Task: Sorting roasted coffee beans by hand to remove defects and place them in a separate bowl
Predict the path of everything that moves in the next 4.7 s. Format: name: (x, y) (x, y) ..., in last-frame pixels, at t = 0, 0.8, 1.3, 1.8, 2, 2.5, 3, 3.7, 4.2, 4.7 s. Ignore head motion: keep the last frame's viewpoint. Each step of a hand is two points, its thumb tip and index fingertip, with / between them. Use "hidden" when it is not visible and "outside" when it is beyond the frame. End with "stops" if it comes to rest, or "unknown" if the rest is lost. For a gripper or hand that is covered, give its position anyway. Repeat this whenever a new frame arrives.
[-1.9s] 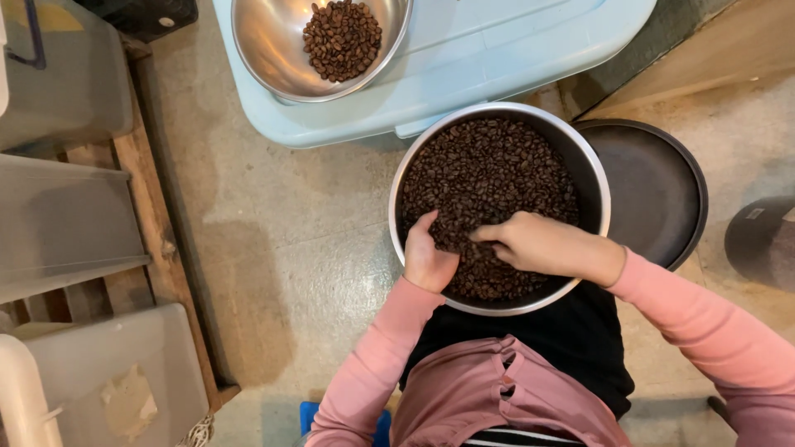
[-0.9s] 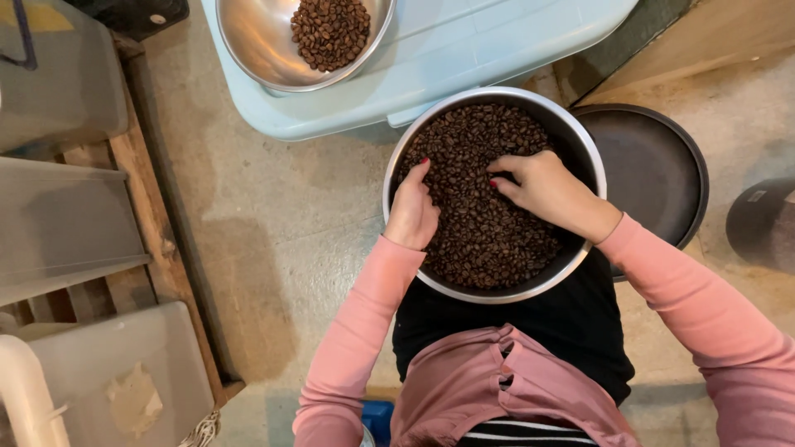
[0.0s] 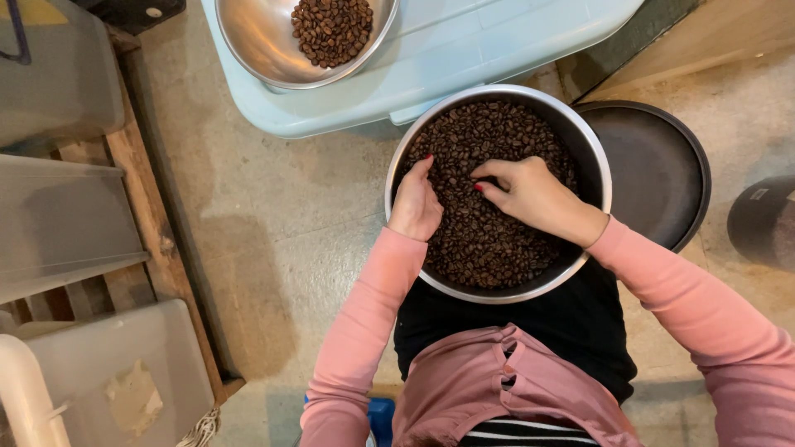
left hand: (429, 160)/(451, 153) (438, 142)/(431, 158) (439, 150)/(439, 152) (433, 164)/(450, 155) stops
right hand: (489, 184)/(476, 178) (531, 163)/(515, 179) (501, 179)/(486, 173) (499, 205)/(486, 189) (510, 235)/(496, 218) (538, 190)/(536, 178) (539, 188)/(533, 179) (523, 215)/(516, 200) (519, 240)/(511, 237) (509, 256)/(503, 257)

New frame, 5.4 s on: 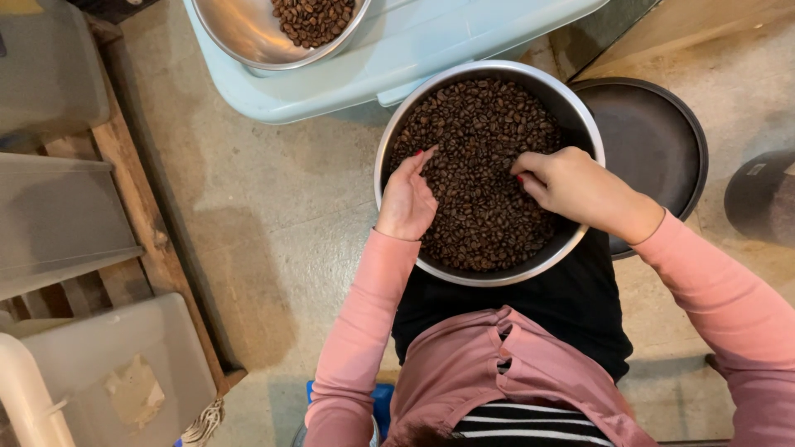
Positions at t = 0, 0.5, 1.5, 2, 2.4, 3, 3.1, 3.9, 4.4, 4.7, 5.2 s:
left hand: (419, 153)/(438, 143) (419, 153)/(437, 144) (420, 155)/(437, 145) (420, 156)/(437, 145) (420, 155)/(439, 145) (419, 155)/(438, 146) (420, 155)/(439, 146) (421, 157)/(438, 147) (421, 164)/(440, 150) (430, 191)/(431, 163) (426, 170)/(414, 147)
right hand: (527, 180)/(521, 176) (522, 204)/(511, 198) (509, 206)/(498, 198) (490, 212)/(477, 213) (486, 214)/(481, 212) (532, 164)/(521, 165) (531, 159)/(519, 153) (500, 116)/(494, 124) (227, 1)/outside (310, 40)/(292, 21) (454, 122)/(445, 111)

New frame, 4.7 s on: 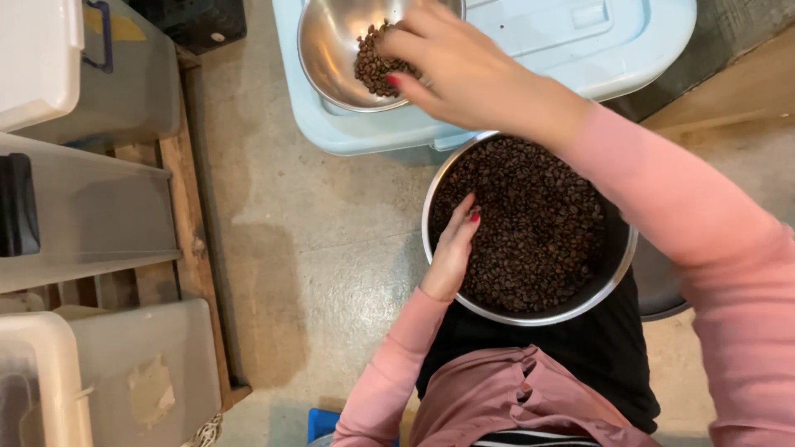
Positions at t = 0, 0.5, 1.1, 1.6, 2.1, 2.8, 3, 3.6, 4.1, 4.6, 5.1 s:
single roasted coffee bean: hidden hidden hidden (479, 205) (459, 172) (375, 40) hidden hidden hidden hidden hidden
left hand: (473, 221)/(474, 197) (470, 202)/(460, 180) (471, 204)/(461, 182) (469, 200)/(476, 185) (462, 177)/(460, 165) (366, 51)/(371, 36) (370, 45)/(375, 32) (463, 186)/(480, 170) (440, 187)/(459, 159) (447, 184)/(461, 159) (454, 185)/(464, 162)
right hand: (403, 77)/(391, 61) (503, 162)/(496, 151) (490, 167)/(493, 159) (489, 201)/(484, 198) (521, 187)/(525, 162) (470, 270)/(457, 242) (496, 281)/(476, 253) (537, 262)/(521, 247) (516, 153)/(508, 148) (501, 181)/(484, 191) (496, 174)/(477, 193)

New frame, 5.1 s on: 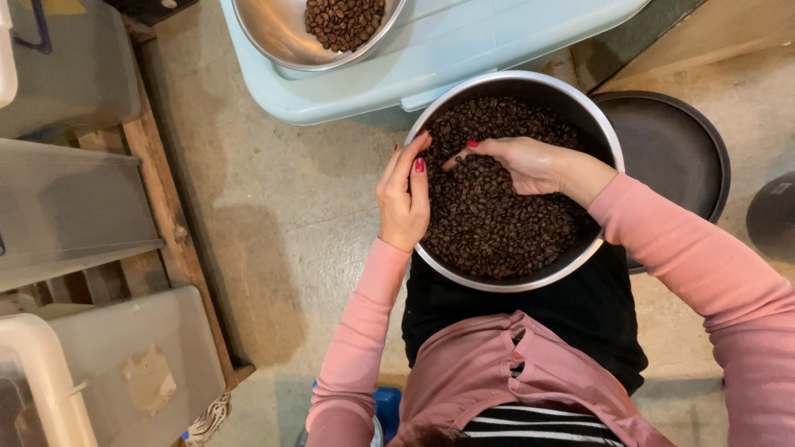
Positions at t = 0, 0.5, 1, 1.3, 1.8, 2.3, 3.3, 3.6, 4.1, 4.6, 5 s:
left hand: (419, 160)/(428, 135) (456, 196)/(460, 189) (466, 202)/(466, 193) (467, 200)/(466, 194) (467, 199)/(462, 195) (350, 38)/(346, 32) (455, 150)/(436, 130) (481, 147)/(460, 147) (488, 131)/(474, 146) (485, 131)/(482, 149) (483, 131)/(482, 148)
right hand: (466, 143)/(450, 165) (473, 144)/(456, 164) (473, 145)/(453, 170) (471, 145)/(454, 171) (473, 145)/(454, 173) (473, 142)/(448, 174) (499, 147)/(477, 155) (514, 143)/(493, 138) (522, 179)/(493, 156) (523, 195)/(499, 172) (492, 205)/(485, 195)

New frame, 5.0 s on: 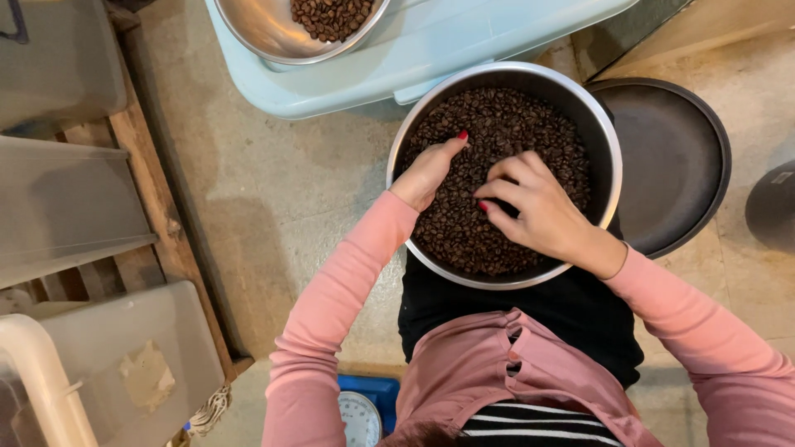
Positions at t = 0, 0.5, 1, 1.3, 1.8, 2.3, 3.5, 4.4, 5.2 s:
left hand: (475, 126)/(475, 143) (475, 126)/(475, 142) (476, 128)/(476, 143) (460, 142)/(478, 150) (461, 141)/(477, 149) (465, 137)/(473, 147) (465, 135)/(468, 143) (466, 132)/(458, 142) (466, 133)/(460, 144)
right hand: (485, 202)/(477, 192) (475, 203)/(478, 199) (517, 193)/(502, 208) (491, 213)/(478, 204) (507, 201)/(502, 190) (477, 196)/(471, 193) (523, 211)/(514, 200) (513, 229)/(510, 231) (483, 214)/(476, 209)

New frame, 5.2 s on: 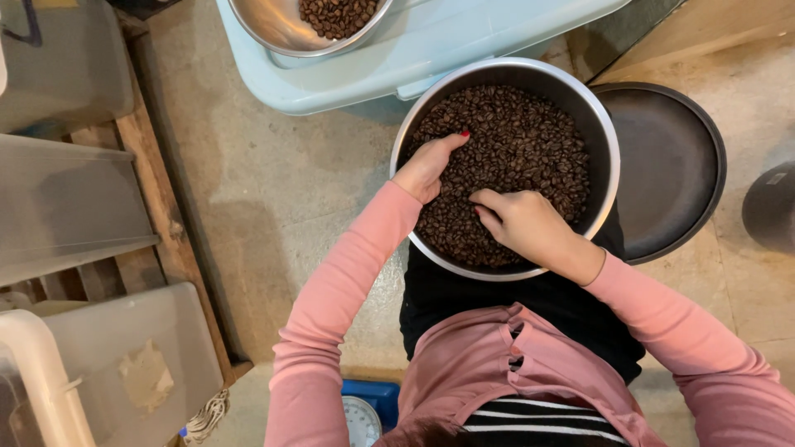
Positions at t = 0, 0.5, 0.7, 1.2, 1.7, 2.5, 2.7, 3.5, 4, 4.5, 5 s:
left hand: (468, 128)/(462, 141) (469, 130)/(463, 143) (476, 130)/(464, 142) (469, 137)/(490, 148) (479, 132)/(469, 144) (466, 134)/(491, 142) (460, 135)/(489, 142) (451, 134)/(478, 136) stops
right hand: (484, 208)/(477, 203) (481, 218)/(477, 216) (495, 220)/(488, 222) (548, 168)/(530, 163) (490, 178)/(480, 169) (547, 149)/(532, 161) (551, 154)/(536, 166) (509, 189)/(494, 183) (495, 195)/(488, 185) (512, 177)/(508, 181) (551, 162)/(548, 170)

